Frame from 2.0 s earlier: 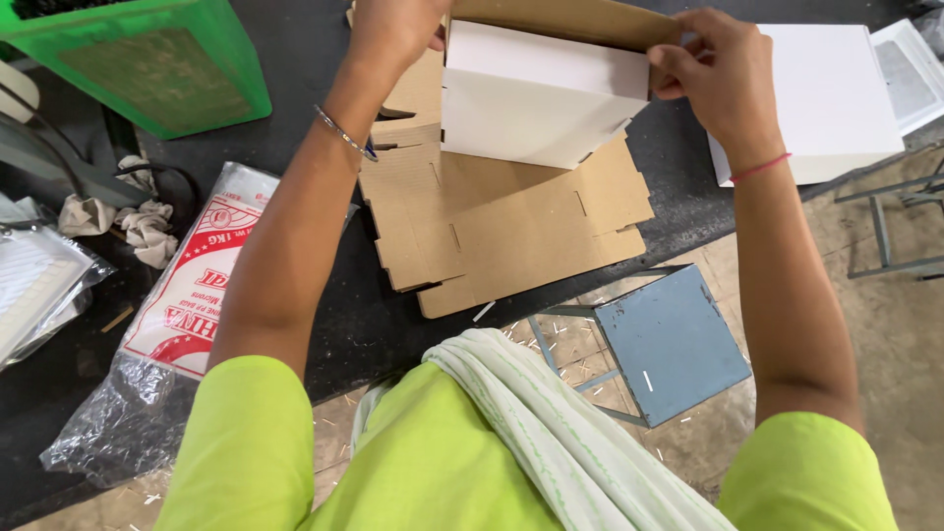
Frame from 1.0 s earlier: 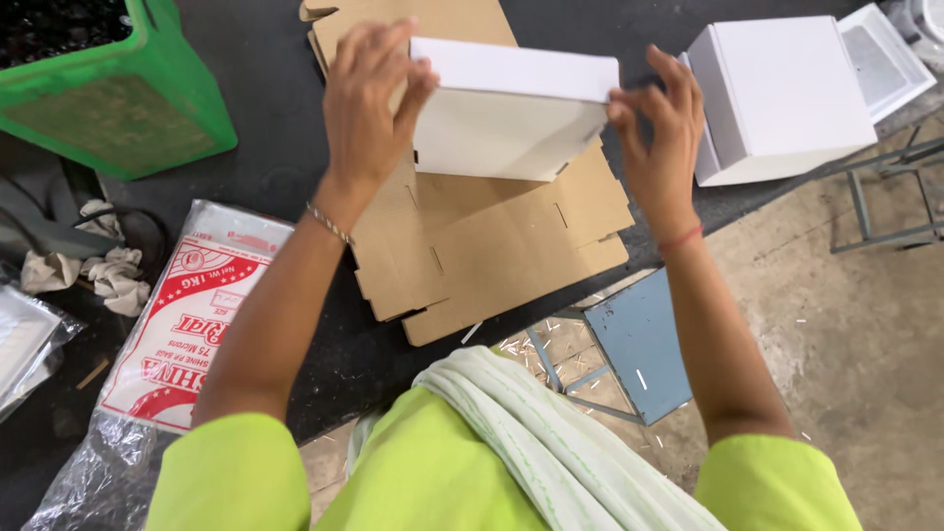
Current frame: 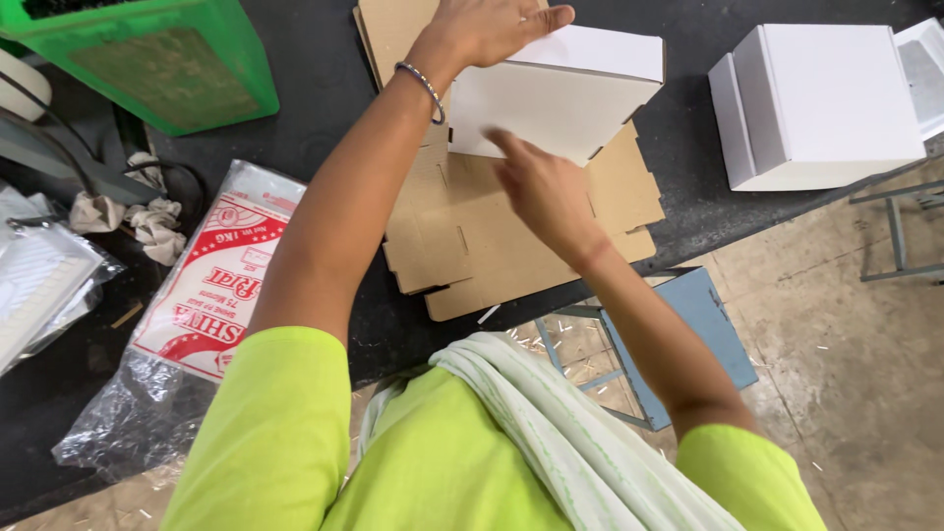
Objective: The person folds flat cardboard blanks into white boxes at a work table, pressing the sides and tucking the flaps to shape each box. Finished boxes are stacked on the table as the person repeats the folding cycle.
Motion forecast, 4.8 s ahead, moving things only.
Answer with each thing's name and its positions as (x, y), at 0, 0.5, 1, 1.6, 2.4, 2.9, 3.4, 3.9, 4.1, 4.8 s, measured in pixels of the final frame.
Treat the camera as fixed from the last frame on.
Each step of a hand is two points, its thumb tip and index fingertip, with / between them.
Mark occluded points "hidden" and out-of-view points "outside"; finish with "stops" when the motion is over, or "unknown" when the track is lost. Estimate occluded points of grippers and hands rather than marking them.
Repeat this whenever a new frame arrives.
white cardboard box: (553, 91) (564, 85) (580, 130) (669, 145) (878, 83) (840, 80) (840, 80) (840, 80) (840, 80) (870, 124)
brown and white cardboard box blank: (494, 229) (494, 229) (494, 229) (489, 156) (488, 181) (494, 173) (498, 182) (499, 183) (487, 182) (491, 177)
left hand: (570, 16)/(526, 37) (576, 15)/(534, 26) (563, 97)/(542, 40) (421, 266)/(380, 230) (371, 214)/(347, 185) (378, 214)/(354, 184) (385, 215)/(358, 184) (381, 223)/(356, 196) (372, 226)/(347, 196) (373, 218)/(347, 190)
right hand: (503, 169)/(496, 141) (476, 110)/(456, 96) (583, 194)/(558, 177) (733, 210)/(709, 197) outside/(918, 91) (858, 126)/(886, 126) (457, 132)/(459, 106) (537, 333)/(537, 330) (514, 340)/(508, 323) (762, 114)/(795, 79)

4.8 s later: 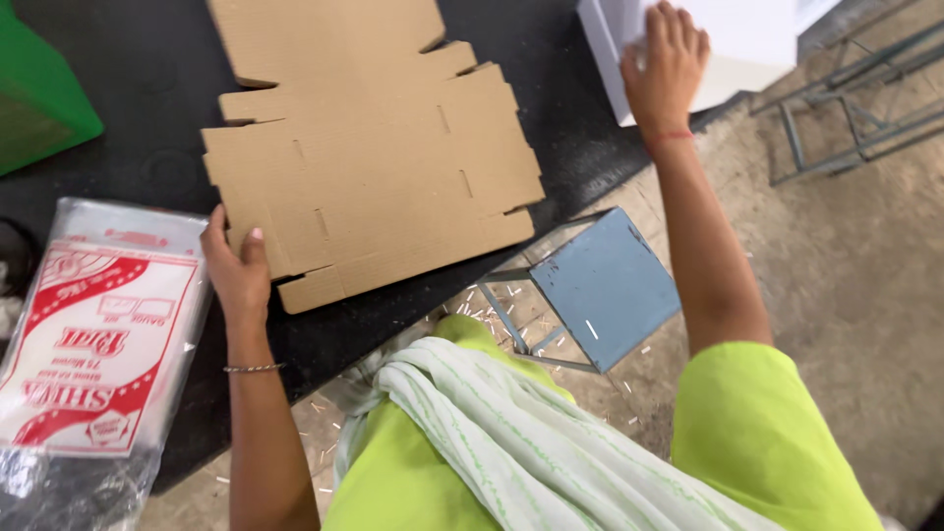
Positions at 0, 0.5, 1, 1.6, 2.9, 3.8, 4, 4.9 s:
white cardboard box: (723, 37) outside stops
brown and white cardboard box blank: (381, 159) (380, 160) (390, 159) (410, 146) (401, 155) (393, 165) (394, 166) (389, 175)
left hand: (259, 229)/(220, 204) (248, 237)/(209, 227) (261, 247)/(229, 235) (384, 238)/(343, 193) (338, 135)/(316, 99) (272, 55)/(317, 98) (273, 50)/(298, 79) (358, 284)/(343, 250)
right hand: (631, 45)/(652, 2) (580, 126)/(601, 92) (540, 157)/(545, 129) (474, 194)/(482, 157) (419, 113)/(431, 67) (427, 42)/(419, 79) (484, 31)/(450, 79) (420, 307)/(410, 276)

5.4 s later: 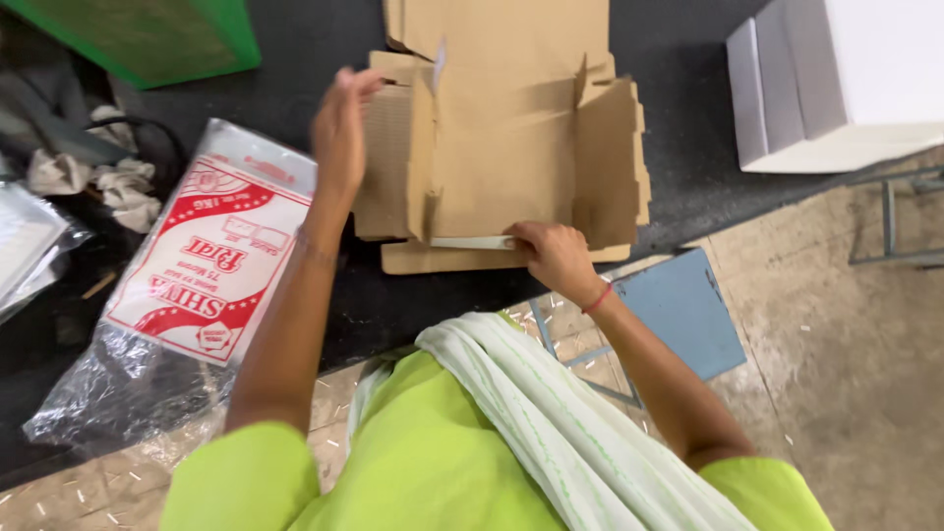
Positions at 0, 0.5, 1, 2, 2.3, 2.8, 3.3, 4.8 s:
brown and white cardboard box blank: (501, 148) (505, 143) (505, 151) (513, 160) (512, 161) (512, 162) (543, 143) (523, 128)
left hand: (350, 73)/(386, 74) (408, 10)/(436, 20) (413, 33)/(438, 60) (452, 126)/(421, 77) (459, 124)/(415, 71) (452, 124)/(414, 70) (475, 156)/(434, 120) (452, 167)/(464, 153)
right hand: (519, 243)/(508, 236) (521, 245)/(506, 236) (524, 244)/(508, 234) (490, 255)/(492, 245) (483, 261)/(484, 243) (480, 256)/(482, 243) (507, 228)/(505, 200) (600, 205)/(600, 173)

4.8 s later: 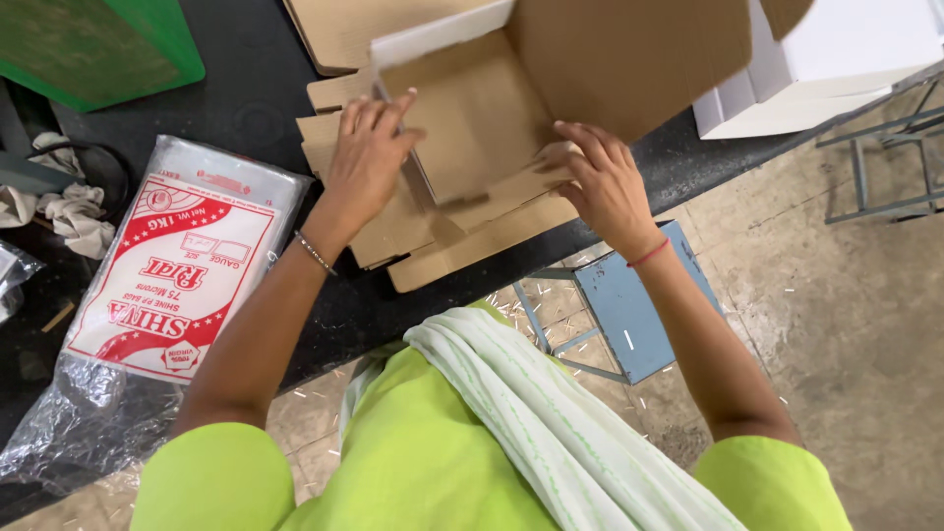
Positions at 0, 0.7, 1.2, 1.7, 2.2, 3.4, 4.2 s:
brown and white cardboard box blank: (479, 115) (478, 92) (476, 82) (476, 90) (451, 119) (440, 137) (429, 170)
plastic-wrapped white light panel: hidden hidden hidden hidden hidden outside (277, 282)
left hand: (412, 161)/(424, 147) (491, 186)/(473, 185) (474, 146)/(468, 120) (497, 166)/(479, 164) (560, 199)/(536, 139) outside (165, 266)/(171, 233)
right hand: (566, 186)/(561, 153) (569, 160)/(542, 156) (548, 138)/(513, 110) (499, 179)/(516, 151) (551, 129)/(540, 99) (431, 226)/(422, 218) (393, 294)/(355, 293)

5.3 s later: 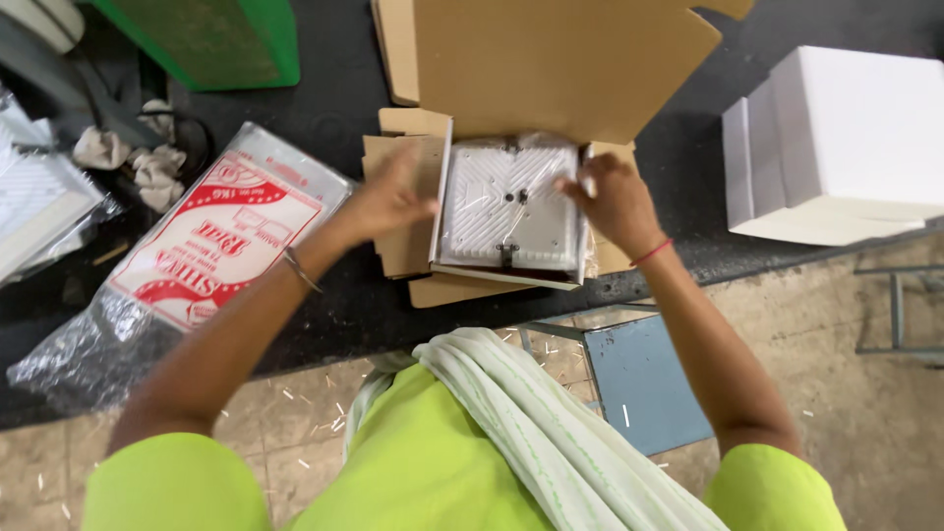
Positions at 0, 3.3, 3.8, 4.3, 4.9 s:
brown and white cardboard box blank: (516, 184) (536, 90) (546, 109) (557, 128) (583, 204)
left hand: (435, 204)/(411, 141) (467, 33)/(445, 31) unknown
right hand: (564, 185)/(587, 168) (650, 98)/(659, 81) (614, 129)/(659, 116) (579, 266)/(568, 243) (596, 261)/(584, 257)

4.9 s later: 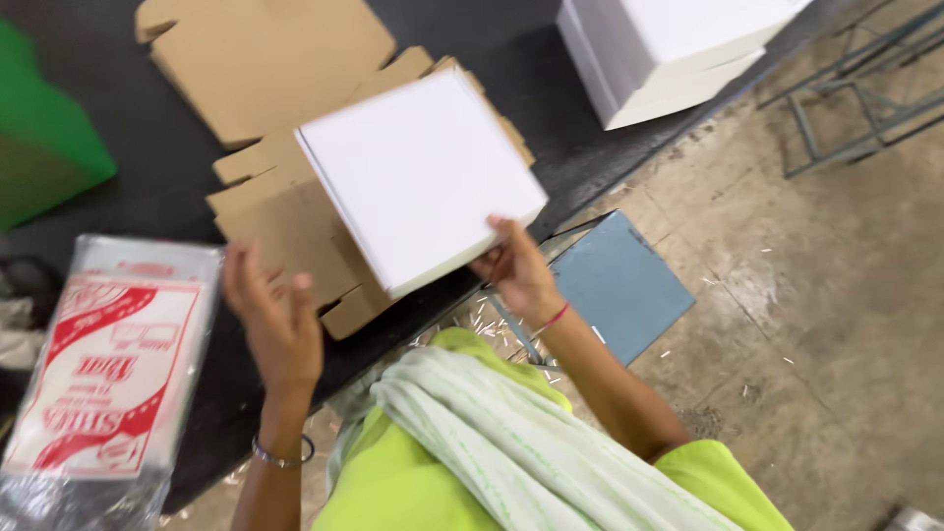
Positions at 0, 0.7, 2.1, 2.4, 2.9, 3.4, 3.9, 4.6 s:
brown and white cardboard box blank: (420, 177) outside (574, 7) stops
brown and white cardboard box blank: (317, 192) (317, 192) (339, 191) (319, 181) (313, 176) (290, 178) (306, 166) (340, 155)
left hand: (309, 277)/(257, 241) (292, 312)/(252, 300) (252, 268)/(216, 256) (262, 279)/(229, 267) (255, 286)/(226, 271) (242, 275)/(224, 262) (320, 263)/(299, 231) (327, 161)/(335, 163)
right hand: (498, 214)/(489, 213) outside (348, 119)/(358, 58) (377, 179)/(376, 132) (523, 195)/(539, 168) (533, 176)/(537, 153) (509, 195)/(508, 177) (468, 126)/(454, 133)

